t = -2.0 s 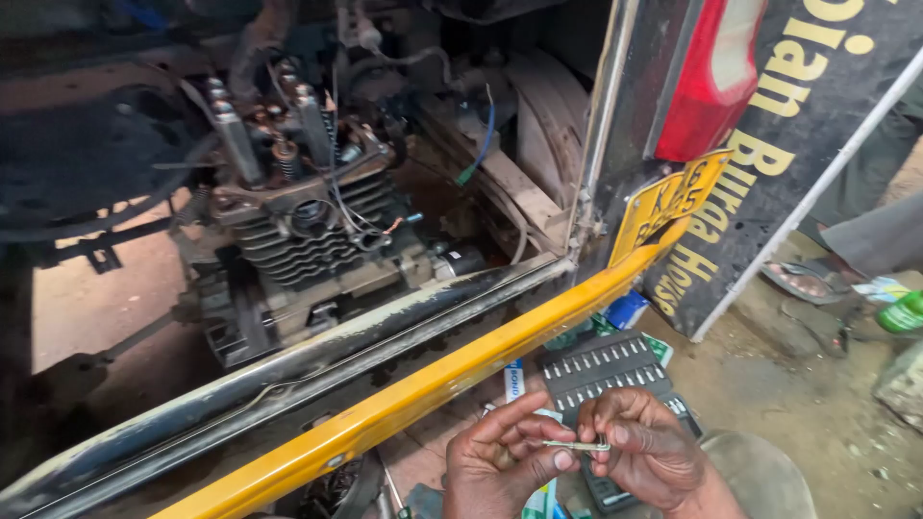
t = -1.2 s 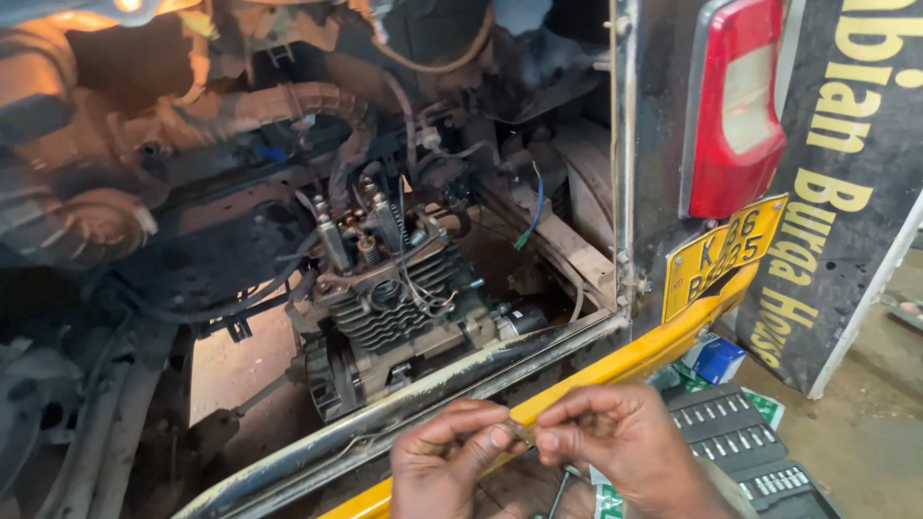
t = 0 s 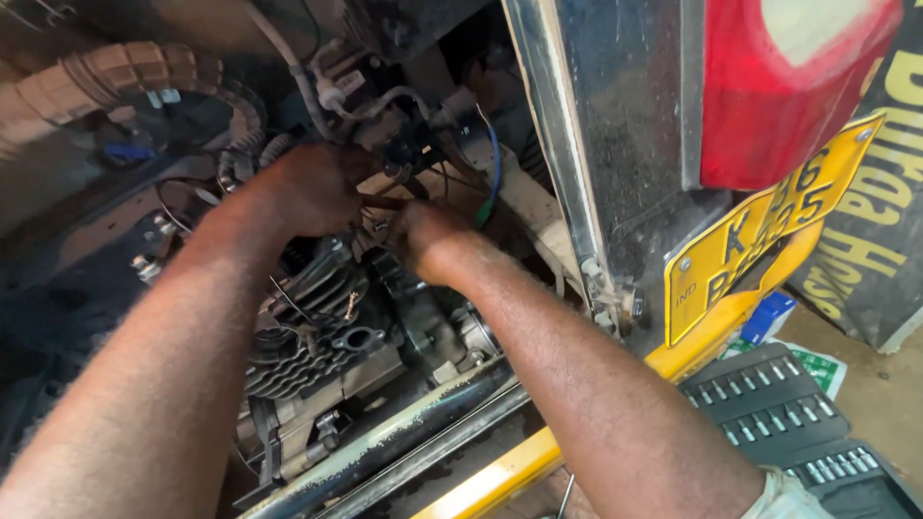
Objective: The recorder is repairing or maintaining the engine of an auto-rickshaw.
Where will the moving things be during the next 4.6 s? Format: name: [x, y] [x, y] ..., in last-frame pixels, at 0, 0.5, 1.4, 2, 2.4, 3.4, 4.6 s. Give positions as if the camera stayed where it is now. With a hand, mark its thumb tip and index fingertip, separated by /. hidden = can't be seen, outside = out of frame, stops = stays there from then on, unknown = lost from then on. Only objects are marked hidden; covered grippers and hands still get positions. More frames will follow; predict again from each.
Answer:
left hand: [360, 204]/[379, 163] [366, 211]/[385, 133] [346, 215]/[384, 142] [365, 238]/[405, 167] outside/[27, 511] [284, 426]/[278, 409] [267, 433]/[267, 412]

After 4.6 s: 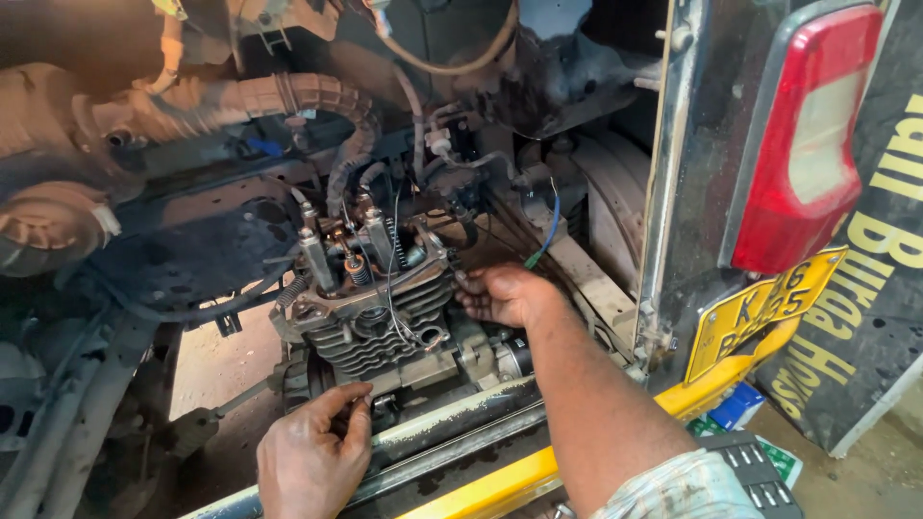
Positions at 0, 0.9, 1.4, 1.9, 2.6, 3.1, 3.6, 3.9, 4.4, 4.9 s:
left hand: [364, 403]/[362, 386] [359, 398]/[358, 382] [362, 396]/[360, 376] [354, 398]/[357, 374] [347, 398]/[352, 373] [343, 398]/[351, 372] [346, 397]/[349, 373] stops
right hand: [465, 276]/[457, 280] [457, 262]/[466, 272] [471, 283]/[463, 266] [464, 259]/[459, 264] [463, 246]/[456, 252] [468, 257]/[463, 253] [465, 255]/[451, 248] [454, 245]/[443, 244] [461, 248]/[447, 246] [449, 251]/[435, 245]

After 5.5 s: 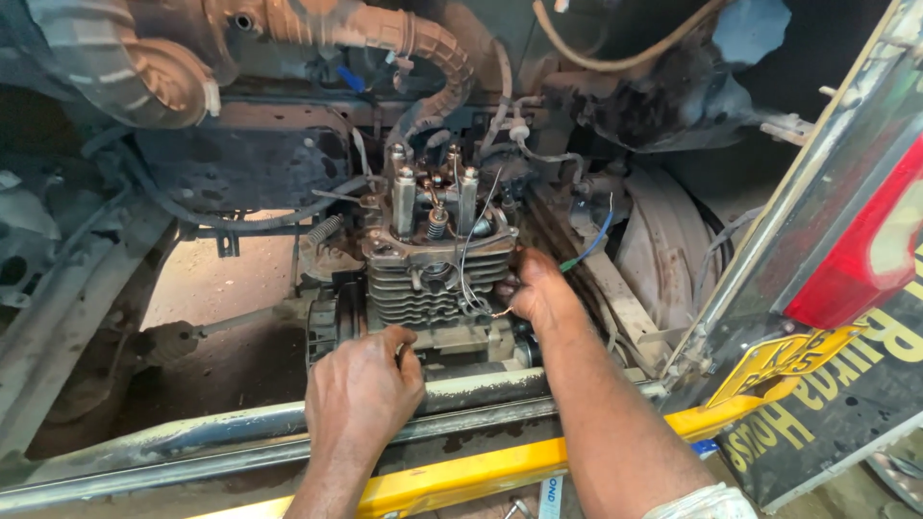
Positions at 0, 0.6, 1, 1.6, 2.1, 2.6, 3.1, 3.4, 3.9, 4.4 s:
left hand: [406, 356]/[406, 340] [421, 345]/[413, 335] [424, 354]/[418, 342] [434, 350]/[422, 340] stops
right hand: [511, 249]/[497, 245] [517, 257]/[504, 250] [624, 449]/[605, 431] outside outside outside outside outside outside outside

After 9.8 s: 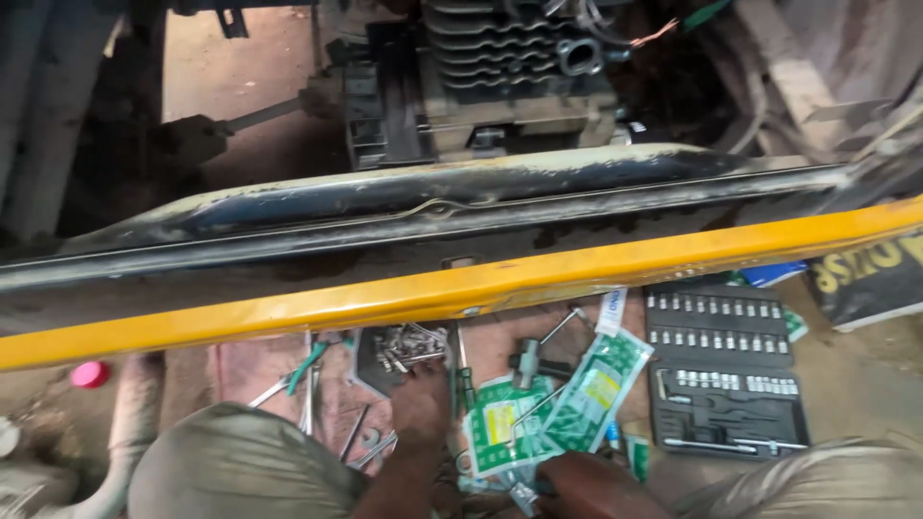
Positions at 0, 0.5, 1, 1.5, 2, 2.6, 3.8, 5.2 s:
dark grey rag: [522, 497] [521, 494] [573, 477] [506, 417] [396, 319] [412, 320] [405, 316] [413, 320]
long green plastic packet: [598, 389] [598, 389] [598, 389] [598, 389] [599, 399] [634, 404] [821, 492] [821, 492]
bunch of square green plastic packets: [509, 425] [509, 425] [509, 425] [509, 425] [509, 425] [509, 425] [808, 389] [847, 390]
left hand: [441, 404]/[430, 359] [439, 345]/[417, 353] [579, 381]/[557, 352] [503, 368]/[532, 313] [377, 197]/[403, 179] [391, 201]/[419, 181] [390, 198]/[416, 177] [398, 192]/[427, 168]
right hand: [538, 507]/[540, 494] [547, 513]/[552, 500] [574, 444]/[560, 441] outside/[508, 502] [586, 408]/[646, 396] [650, 399]/[654, 390] [838, 408]/[850, 394] [571, 464]/[573, 456]

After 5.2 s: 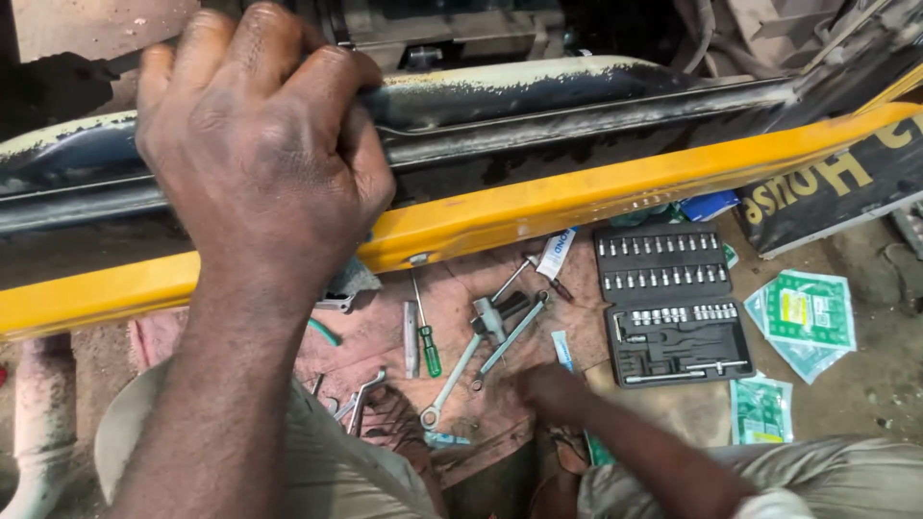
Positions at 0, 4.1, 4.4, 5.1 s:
dark grey rag: [350, 278] outside outside hidden
left hand: [318, 125]/[351, 92] outside unknown

